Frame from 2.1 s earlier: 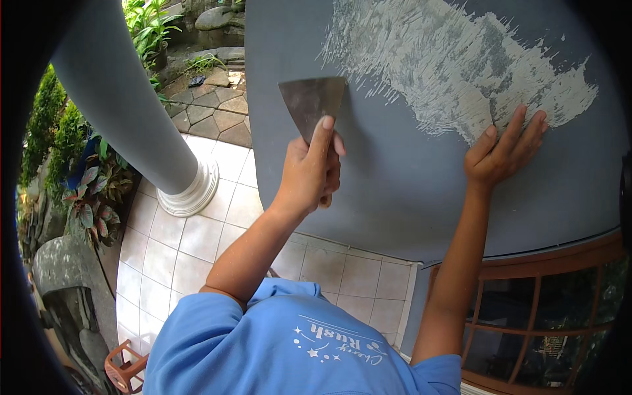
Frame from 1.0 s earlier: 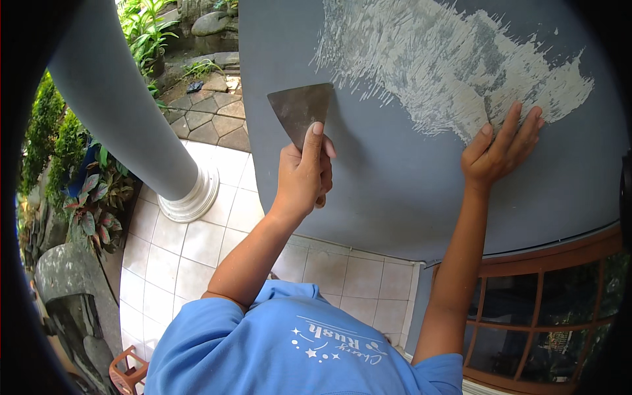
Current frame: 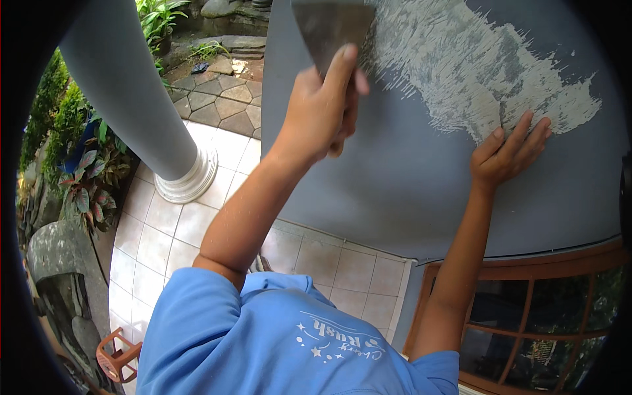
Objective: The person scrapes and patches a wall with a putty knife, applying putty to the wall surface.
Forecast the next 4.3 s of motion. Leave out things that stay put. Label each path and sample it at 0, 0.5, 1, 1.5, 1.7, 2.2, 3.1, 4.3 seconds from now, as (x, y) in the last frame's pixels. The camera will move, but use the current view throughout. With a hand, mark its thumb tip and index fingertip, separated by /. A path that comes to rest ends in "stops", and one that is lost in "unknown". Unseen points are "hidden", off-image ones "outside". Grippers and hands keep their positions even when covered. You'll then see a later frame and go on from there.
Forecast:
metal putty knife with wooden handle: (333, 47) (330, 63) (338, 59) (330, 35) (309, 87) (308, 90) (333, 58) (309, 106)
left hand: (353, 43)/(354, 86) (344, 62)/(349, 105) (357, 54)/(361, 98) (345, 36)/(354, 84) (323, 84)/(327, 122) (319, 86)/(325, 123) (348, 55)/(350, 98) (320, 99)/(326, 131)

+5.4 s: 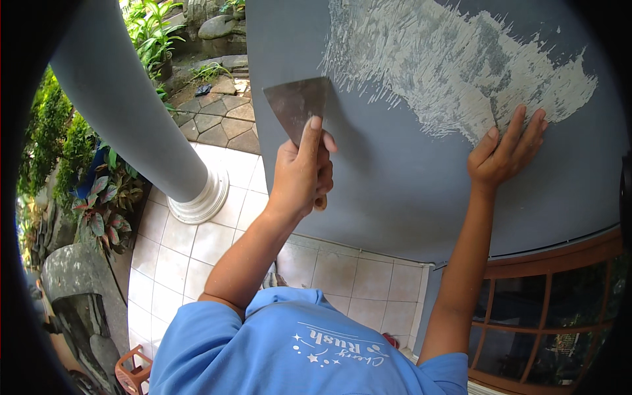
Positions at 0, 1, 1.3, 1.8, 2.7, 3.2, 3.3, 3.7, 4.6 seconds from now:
metal putty knife with wooden handle: (305, 118) (356, 100) (388, 126) (426, 175) (396, 143) (376, 129) (383, 121) (385, 135) (369, 137)
left hand: (314, 115)/(325, 146) (369, 89)/(383, 120) (395, 143)/(411, 150) (318, 71)/(305, 26) (288, 101)/(288, 67) (292, 113)/(299, 91) (299, 115)/(307, 93) (308, 117)/(323, 111) (309, 119)/(322, 117)

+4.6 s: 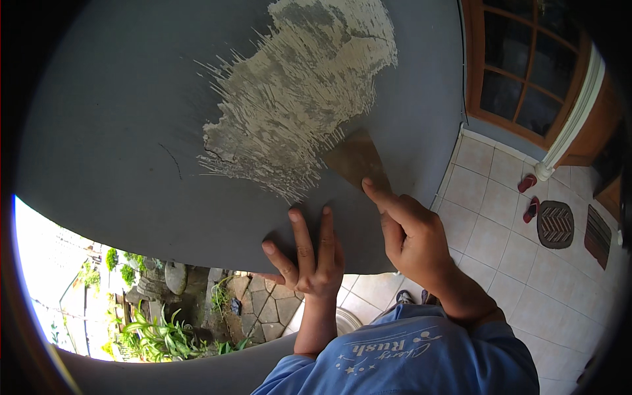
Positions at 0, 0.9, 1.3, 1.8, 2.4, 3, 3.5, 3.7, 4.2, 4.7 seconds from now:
metal putty knife with wooden handle: (363, 172) (371, 176) (368, 179) (350, 151) (360, 175) (356, 182) (367, 163) (367, 169) (354, 148) (358, 171)
left hand: (324, 225)/(326, 212) (325, 234)/(327, 222) (324, 234)/(327, 225) (325, 234)/(329, 221) (328, 240)/(331, 228) stops
right hand: (381, 215)/(370, 182) (388, 209)/(377, 185) (383, 209)/(374, 189) (367, 186)/(355, 160) (377, 206)/(364, 184) (378, 214)/(359, 189) (391, 200)/(375, 170) (388, 204)/(372, 178) (377, 190)/(359, 159) (378, 209)/(361, 181)

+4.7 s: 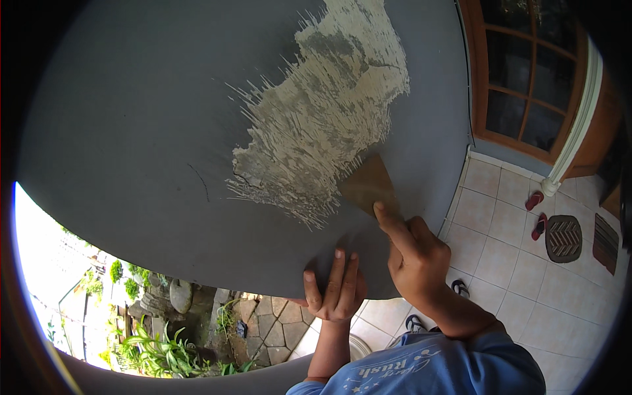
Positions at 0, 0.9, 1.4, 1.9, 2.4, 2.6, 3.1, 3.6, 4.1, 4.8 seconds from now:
metal putty knife with wooden handle: (375, 196) (374, 173) (375, 181) (377, 180) (380, 191) (381, 194) (379, 193) (377, 201) (371, 162) (374, 149)
right hand: (394, 232)/(379, 205) (397, 219)/(382, 181) (394, 227)/(379, 191) (397, 226)/(384, 187) (403, 238)/(386, 202) (403, 239)/(387, 202) (396, 232)/(386, 203) (394, 230)/(385, 205) (385, 203)/(374, 170) (393, 203)/(380, 160)

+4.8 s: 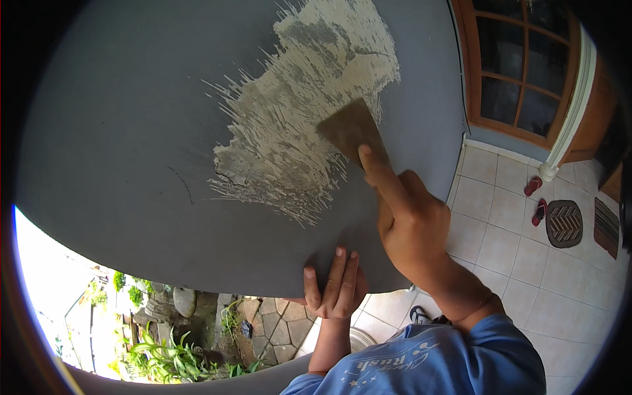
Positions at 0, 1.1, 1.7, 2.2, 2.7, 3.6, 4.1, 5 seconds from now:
metal putty knife with wooden handle: (359, 143) (367, 193) (364, 188) (361, 162) (360, 184) (358, 175) (362, 182) (368, 192)
right hand: (383, 197)/(367, 153) (386, 234)/(374, 200) (388, 238)/(371, 200) (384, 220)/(369, 178) (382, 232)/(366, 194) (376, 223)/(364, 185) (382, 219)/(372, 179) (385, 233)/(378, 197)

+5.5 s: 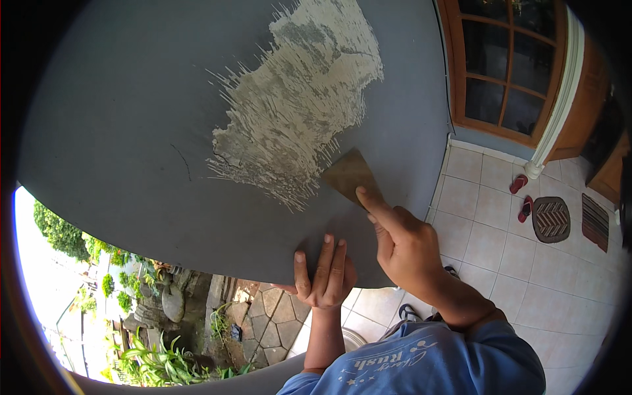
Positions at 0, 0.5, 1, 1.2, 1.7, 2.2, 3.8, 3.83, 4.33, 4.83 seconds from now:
metal putty knife with wooden handle: (357, 185) (360, 178) (354, 184) (354, 156) (353, 180) (357, 163) (355, 181) (355, 182) (357, 141) (349, 193)
right hand: (373, 220)/(365, 188) (377, 215)/(369, 183) (372, 220)/(361, 190) (374, 203)/(366, 169) (369, 220)/(361, 186) (373, 205)/(368, 166) (370, 221)/(366, 184) (372, 222)/(365, 186) (371, 194)/(365, 150) (369, 233)/(354, 193)

